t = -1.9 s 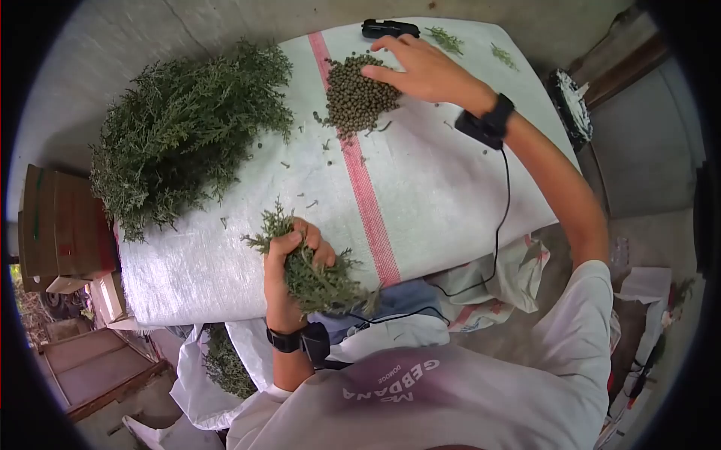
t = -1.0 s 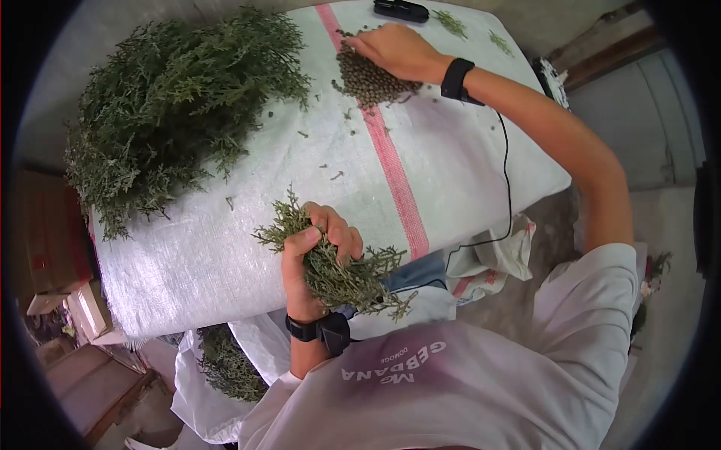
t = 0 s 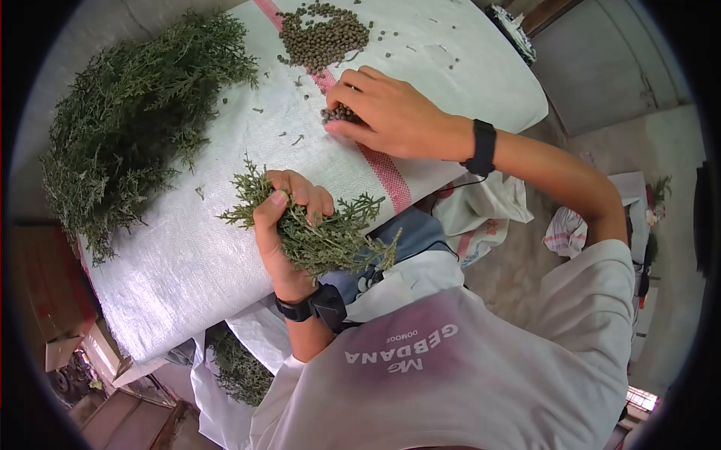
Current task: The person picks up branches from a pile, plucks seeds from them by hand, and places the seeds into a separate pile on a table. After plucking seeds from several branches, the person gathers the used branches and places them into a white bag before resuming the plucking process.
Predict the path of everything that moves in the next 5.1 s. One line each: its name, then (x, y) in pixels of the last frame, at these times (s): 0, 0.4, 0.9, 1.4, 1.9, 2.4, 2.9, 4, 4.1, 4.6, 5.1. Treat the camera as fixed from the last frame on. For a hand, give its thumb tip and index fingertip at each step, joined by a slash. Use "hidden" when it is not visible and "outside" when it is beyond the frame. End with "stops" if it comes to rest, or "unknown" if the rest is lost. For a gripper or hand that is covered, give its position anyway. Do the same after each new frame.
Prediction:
bunch of green cypress branches: (310, 233) (317, 228) (336, 217) (338, 209) (357, 192) (349, 188) (351, 186) (341, 185) (343, 186) (338, 195) (341, 197)
small bunch of seed-tipped cypress sprigs: hidden hidden hidden hidden hidden hidden hidden (414, 154) (443, 150) (414, 167) (436, 143)
left hand: (278, 191)/(284, 189) (282, 193)/(288, 193) (325, 186)/(321, 181) (335, 178)/(330, 168) (362, 162)/(352, 158) (366, 164)/(354, 163) (366, 167)/(355, 166) (354, 160)/(355, 159) (347, 161)/(348, 155) (343, 159)/(344, 155) (341, 163)/(346, 159)
right hand: (339, 122)/(341, 104) (341, 83)/(347, 79) (399, 115)/(400, 110) (379, 159)/(374, 149) (385, 161)/(378, 146) (381, 164)/(378, 146) (380, 166)/(377, 149) (415, 120)/(401, 103) (442, 113)/(419, 99) (378, 187)/(372, 169) (399, 148)/(397, 146)

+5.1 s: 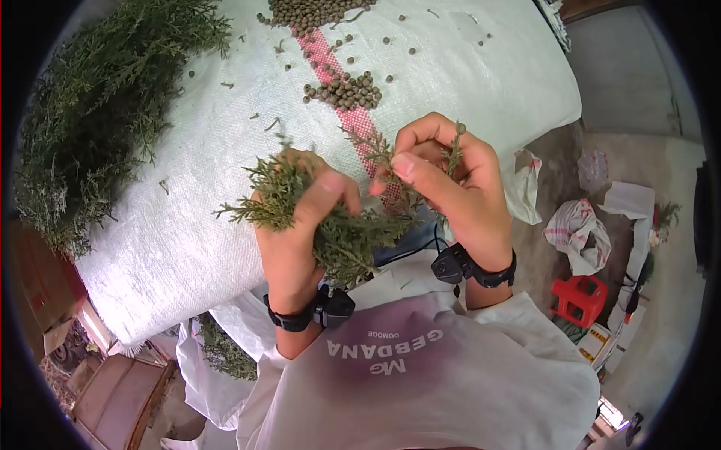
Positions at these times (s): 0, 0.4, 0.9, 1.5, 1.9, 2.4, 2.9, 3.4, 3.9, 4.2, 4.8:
bunch of green cypress branches: (315, 216) (306, 205) (303, 218) (306, 220) (322, 208) (331, 204) (335, 207) (332, 201) (329, 196) (326, 199) (324, 200)
small bunch of seed-tipped cypress sprigs: (453, 160) (418, 172) (417, 183) (432, 93) (433, 160) (431, 166) (440, 171) (440, 171) (440, 162) (434, 171) (439, 165)
left hand: (319, 171)/(328, 161) (328, 163)/(330, 150) (311, 175)/(324, 165) (330, 180)/(329, 173) (360, 186)/(350, 191) (358, 185)/(347, 189) (362, 192)/(349, 193) (364, 182)/(353, 180) (361, 167)/(348, 163) (360, 174)/(348, 167) (353, 173)/(345, 170)
right hand: (400, 161)/(398, 153) (369, 181)/(367, 173) (368, 190)/(361, 175) (407, 91)/(405, 77) (377, 161)/(368, 146) (378, 162)/(370, 147) (386, 168)/(381, 153) (384, 170)/(380, 155) (382, 159)/(377, 144) (375, 166)/(369, 151) (381, 171)/(377, 151)

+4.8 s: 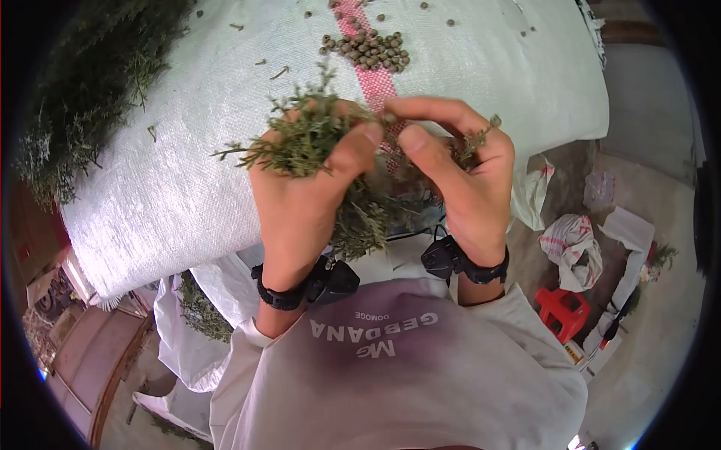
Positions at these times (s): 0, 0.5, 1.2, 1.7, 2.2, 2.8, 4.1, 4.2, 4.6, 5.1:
bunch of green cypress branches: (327, 166) (311, 174) (321, 183) (319, 177) (324, 182) (336, 177) stops
small bunch of seed-tipped cypress sprigs: (469, 150) (503, 186) (467, 175) (454, 186) (451, 195) (519, 46) (469, 148) (465, 147) (448, 150) (444, 153)
left hand: (367, 140)/(357, 135) (314, 119)/(347, 124) (338, 150)/(330, 125) (358, 131)/(343, 105) (363, 142)/(353, 126) (352, 126)/(365, 121) (360, 137)/(354, 124) (358, 133)/(354, 120) (362, 142)/(353, 127) (362, 142)/(355, 125)
right hand: (400, 143)/(399, 119) (501, 114)/(497, 159) (406, 176)/(403, 156) (414, 186)/(408, 158) (416, 193)/(414, 162) (491, 42)/(492, 25) (412, 124)/(403, 101) (407, 120)/(393, 103) (391, 134)/(384, 111) (392, 138)/(386, 111)

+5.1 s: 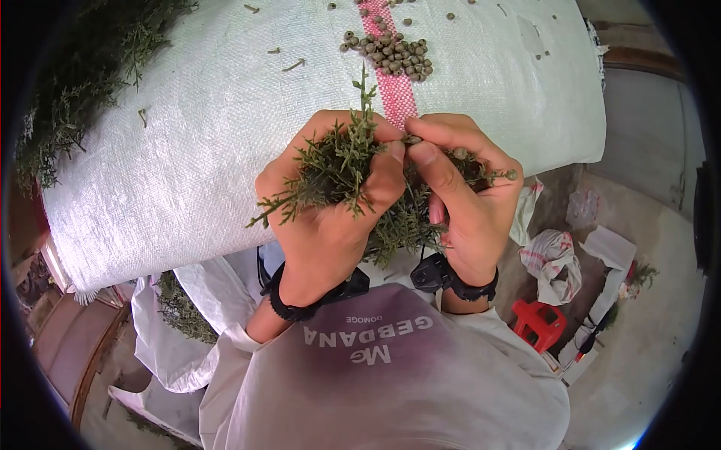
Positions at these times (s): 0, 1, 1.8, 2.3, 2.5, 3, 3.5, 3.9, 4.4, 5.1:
bunch of green cypress branches: (355, 183) (362, 174) (356, 177) (351, 181) (347, 180) (337, 185) (341, 195) (326, 181) (330, 190) (319, 179)
small bunch of seed-tipped cypress sprigs: (469, 174) (477, 171) (473, 172) (470, 174) (485, 175) (514, 215) (497, 197) (488, 208) (474, 218) (449, 23)
left hand: (384, 153)/(379, 133) (386, 153)/(385, 129) (391, 153)/(388, 135) (391, 154)/(383, 140) (393, 140)/(386, 128) (379, 133)/(385, 121) (391, 153)/(381, 132) (384, 128)/(375, 107) (383, 144)/(372, 135) (379, 146)/(368, 130)
right hand: (417, 152)/(414, 123) (423, 158)/(423, 131) (414, 161)/(418, 139) (409, 165)/(408, 136) (432, 156)/(426, 114) (437, 221)/(446, 186) (453, 170)/(457, 163) (453, 182)/(454, 170) (434, 202)/(427, 182) (432, 15)/(431, 3)

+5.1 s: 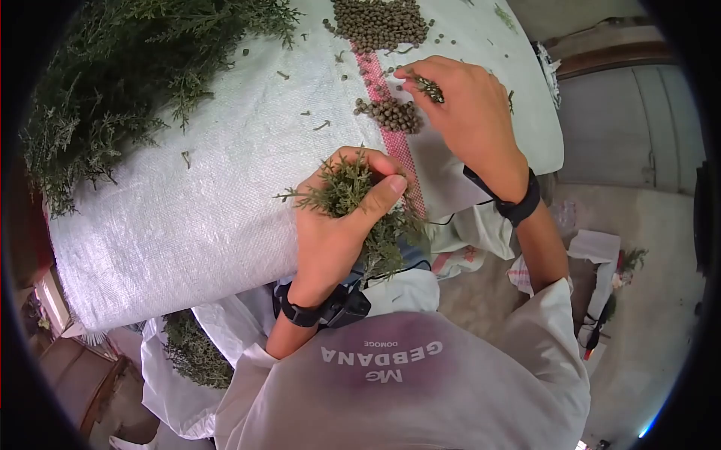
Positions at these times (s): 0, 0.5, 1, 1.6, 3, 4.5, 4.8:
bunch of green cypress branches: (360, 206) (360, 202) (371, 204) (377, 202) (379, 206) (363, 207) (367, 205)
small bunch of seed-tipped cypress sprigs: (430, 90) (479, 153) (453, 185) (453, 185) (466, 185) (480, 182) (457, 207)
left hand: (400, 180)/(390, 171) (388, 178)/(383, 171) (392, 179)/(387, 167) (401, 180)/(391, 167) (405, 179)/(400, 167) (382, 166)/(388, 145) (396, 165)/(388, 150)
right hand: (418, 85)/(418, 76) (431, 145)/(428, 134) (415, 176)/(412, 161) (415, 177)/(412, 159) (429, 183)/(430, 159) (438, 182)/(445, 178) (422, 213)/(432, 209)

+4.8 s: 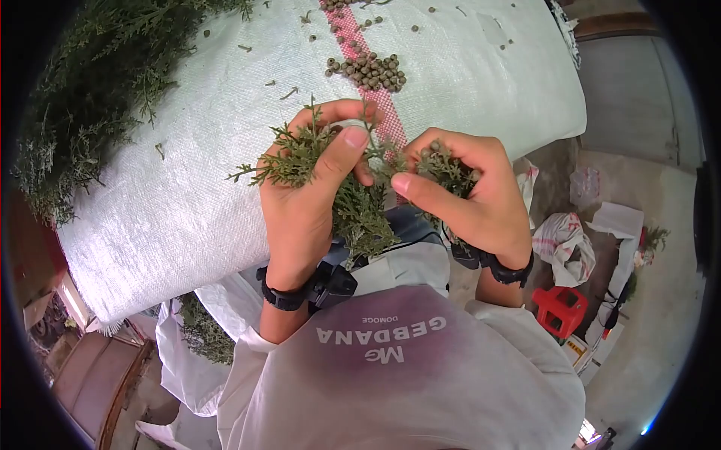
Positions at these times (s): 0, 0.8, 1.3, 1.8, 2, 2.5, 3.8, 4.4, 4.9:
bunch of green cypress branches: (330, 180) (342, 185) (342, 181) (343, 183) (338, 179) (351, 179) (357, 179) (356, 177) (350, 181)
small bunch of seed-tipped cypress sprigs: (448, 177) (465, 21) (476, 45) (457, 151) (463, 141) (460, 149) (452, 152) (457, 147) (447, 157)
left hand: (358, 130)/(355, 113) (358, 131)/(367, 125) (359, 131)/(366, 127) (374, 143)/(374, 139) (380, 134)/(378, 130) (379, 144)/(373, 132) (384, 144)/(379, 130) (388, 144)/(379, 133) (377, 149)/(369, 136)
right hand: (404, 185)/(418, 179) (438, 22)/(438, 12) (438, 49)/(435, 39) (414, 135)/(407, 121) (424, 123)/(412, 108) (414, 131)/(409, 117) (409, 142)/(407, 123) (411, 137)/(410, 118) (399, 146)/(398, 133)

